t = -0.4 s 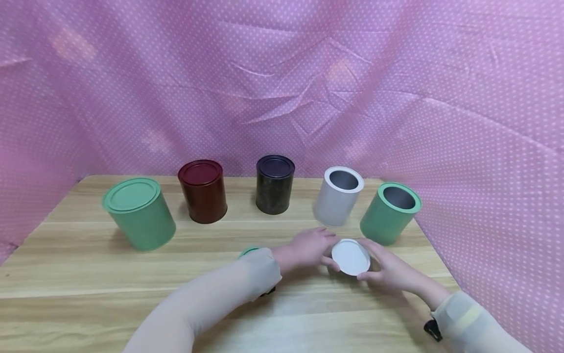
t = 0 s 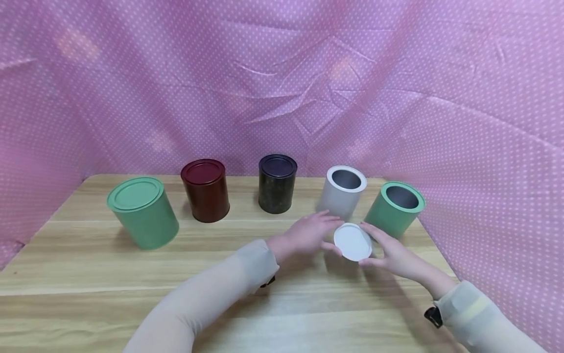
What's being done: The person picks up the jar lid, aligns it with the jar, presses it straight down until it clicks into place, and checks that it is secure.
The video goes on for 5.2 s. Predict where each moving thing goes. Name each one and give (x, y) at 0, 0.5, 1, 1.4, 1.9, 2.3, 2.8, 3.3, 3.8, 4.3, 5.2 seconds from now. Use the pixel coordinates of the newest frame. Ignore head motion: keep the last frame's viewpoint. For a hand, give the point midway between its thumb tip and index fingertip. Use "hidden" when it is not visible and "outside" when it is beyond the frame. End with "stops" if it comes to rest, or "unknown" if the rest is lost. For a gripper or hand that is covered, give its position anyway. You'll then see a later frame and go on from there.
white round jar lid: (352, 242) (355, 225) (361, 200) (360, 184) (356, 172) (353, 171) (352, 175) (347, 178) stops
left hand: (339, 237) (341, 221) (345, 197) (345, 180) (341, 169) unknown
right hand: (356, 243) (358, 225) (363, 201) (362, 185) (356, 173) (355, 171) (353, 175) (348, 178) stops

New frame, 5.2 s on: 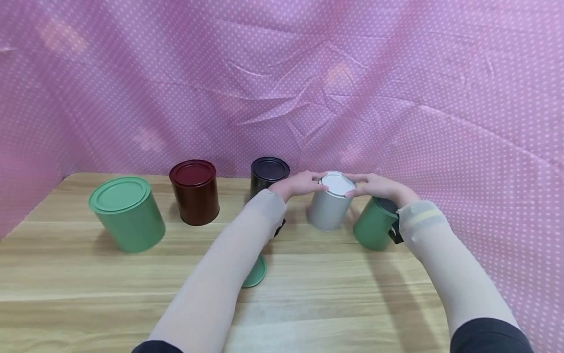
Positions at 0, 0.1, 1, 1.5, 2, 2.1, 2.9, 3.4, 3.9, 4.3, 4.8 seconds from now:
left hand: (324, 180) (325, 180) (321, 178) (320, 171) (322, 182) (319, 185) (268, 221) (244, 235) (236, 247) (234, 255) (233, 258)
right hand: (339, 184) (339, 184) (336, 181) (338, 171) (335, 171) (334, 173) (294, 210) (271, 235) (259, 252) (254, 258) (251, 260)

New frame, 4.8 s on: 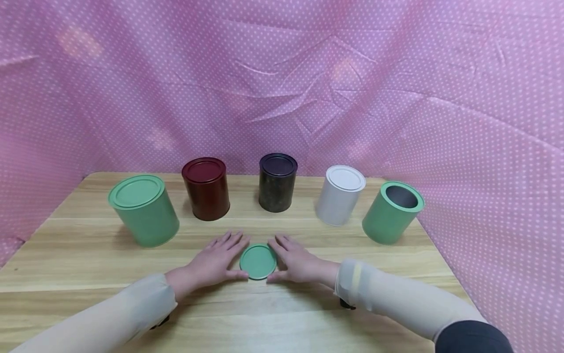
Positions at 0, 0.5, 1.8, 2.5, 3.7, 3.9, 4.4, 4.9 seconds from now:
green round jar lid: (258, 262) (258, 262) (258, 262) (262, 245) (293, 220) (299, 217) (325, 205) (362, 200)
left hand: (246, 256) (245, 260) (246, 259) (251, 244) (274, 218) (280, 215) (304, 203) (338, 196)
right hand: (264, 258) (265, 260) (263, 259) (265, 245) (296, 218) (302, 215) (327, 204) (364, 199)

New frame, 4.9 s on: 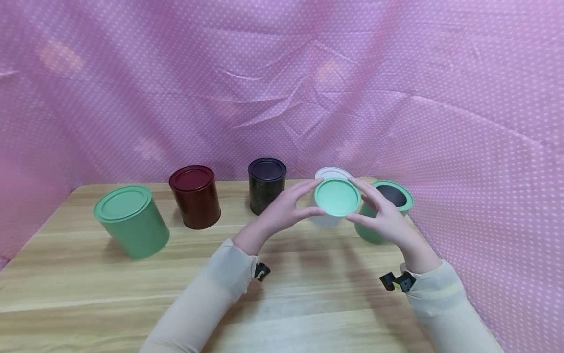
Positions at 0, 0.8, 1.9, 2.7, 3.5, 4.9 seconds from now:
green round jar lid: (337, 197) (386, 191) (397, 186) (391, 191) (393, 195) (395, 196)
left hand: (319, 195) (365, 187) (381, 181) (379, 186) (377, 191) (380, 192)
right hand: (343, 198) (391, 190) (401, 187) (395, 192) stops

